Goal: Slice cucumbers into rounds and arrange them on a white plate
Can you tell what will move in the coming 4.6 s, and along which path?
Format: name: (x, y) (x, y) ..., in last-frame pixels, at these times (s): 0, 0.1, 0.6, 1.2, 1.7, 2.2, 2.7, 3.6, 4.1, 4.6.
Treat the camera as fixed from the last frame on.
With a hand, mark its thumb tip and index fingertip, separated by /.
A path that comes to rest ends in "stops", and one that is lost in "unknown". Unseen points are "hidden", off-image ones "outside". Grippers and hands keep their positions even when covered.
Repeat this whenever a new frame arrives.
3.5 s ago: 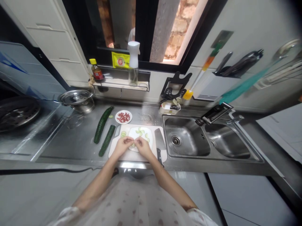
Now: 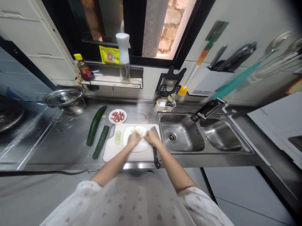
left hand: (141, 138)/(140, 137) (141, 137)/(140, 137) (141, 137)/(140, 136) (140, 139)/(143, 138) (142, 139)/(143, 139) (141, 139)/(143, 139) (140, 139)/(143, 139) (142, 140)/(143, 139) (138, 137)/(142, 135) (114, 142)/(116, 139)

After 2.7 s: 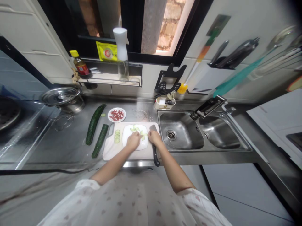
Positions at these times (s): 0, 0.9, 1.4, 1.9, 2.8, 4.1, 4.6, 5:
thin cucumber slice: (117, 141) (117, 141) (117, 141) (117, 141) (116, 140) (127, 128) (129, 129) (131, 129)
left hand: (140, 138)/(143, 137) (141, 138)/(143, 138) (138, 136)/(141, 133) (114, 140)/(115, 138) (116, 141)/(114, 140) (125, 130)/(124, 129) (126, 126)/(128, 125) (130, 127)/(128, 120)

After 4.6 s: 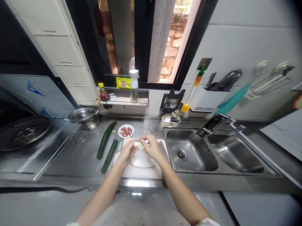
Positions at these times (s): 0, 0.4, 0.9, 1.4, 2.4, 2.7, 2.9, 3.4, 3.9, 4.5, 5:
thin cucumber slice: (138, 142) (140, 142) (141, 148) (141, 155) (142, 161) (141, 162) (141, 162) stops
left hand: (136, 139)/(137, 140) (139, 140)/(137, 135) (142, 149)/(140, 143) (141, 154)/(141, 148) (138, 157)/(141, 154) (139, 157)/(141, 154) (138, 158)/(141, 154) (139, 159)/(140, 156) (139, 159)/(140, 156) (137, 157)/(138, 154) (123, 154)/(120, 151)
right hand: (142, 139)/(140, 141) (142, 141)/(141, 143) (144, 150)/(143, 153) (144, 155)/(143, 158) (144, 160)/(143, 161) (144, 160)/(143, 160) (144, 160)/(143, 160) (143, 162)/(143, 163) (143, 162)/(143, 164) (143, 162)/(142, 162) (145, 160)/(143, 160)

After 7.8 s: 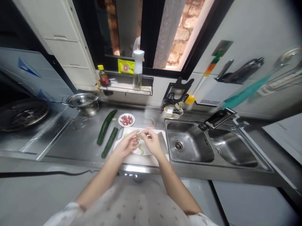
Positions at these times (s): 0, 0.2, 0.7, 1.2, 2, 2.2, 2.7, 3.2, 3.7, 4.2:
thin cucumber slice: (139, 135) (140, 135) (138, 134) (139, 135) (140, 146) (140, 147) (139, 149) stops
left hand: (138, 132)/(140, 132) (139, 134)/(138, 129) (139, 135)/(136, 125) (140, 137)/(138, 128) (136, 146)/(137, 145) (136, 148)/(137, 146) (136, 149)/(137, 147) (136, 151)/(140, 151) stops
right hand: (142, 133)/(141, 135) (142, 134)/(141, 136) (142, 135)/(141, 137) (143, 136)/(142, 138) (144, 143)/(143, 144) (143, 145)/(143, 147) (143, 146)/(143, 148) (143, 146)/(143, 147) (145, 148)/(145, 149) (146, 148)/(145, 149)

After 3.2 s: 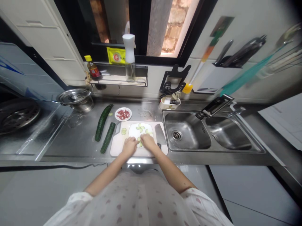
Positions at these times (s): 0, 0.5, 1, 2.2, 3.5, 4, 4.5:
thin cucumber slice: (124, 132) (124, 132) (124, 132) (123, 132) (132, 131) stops
left hand: (135, 144)/(139, 144) (136, 144)/(139, 144) (137, 144)/(139, 145) (124, 135)/(123, 132) (130, 131)/(130, 129) (132, 130)/(132, 130) (134, 131)/(133, 127)
right hand: (142, 139)/(142, 140) (144, 141)/(144, 141) (144, 141)/(144, 142) (146, 141)/(145, 137) (135, 130)/(134, 128) (137, 130)/(136, 132) (137, 131)/(135, 132)

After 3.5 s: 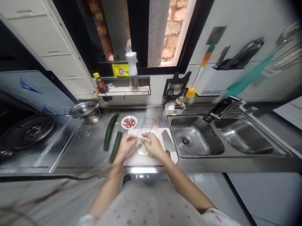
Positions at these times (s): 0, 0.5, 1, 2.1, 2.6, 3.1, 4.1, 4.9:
right hand: (142, 139)/(141, 137) (144, 138)/(143, 140) (144, 139)/(142, 140) (144, 140)/(143, 143) stops

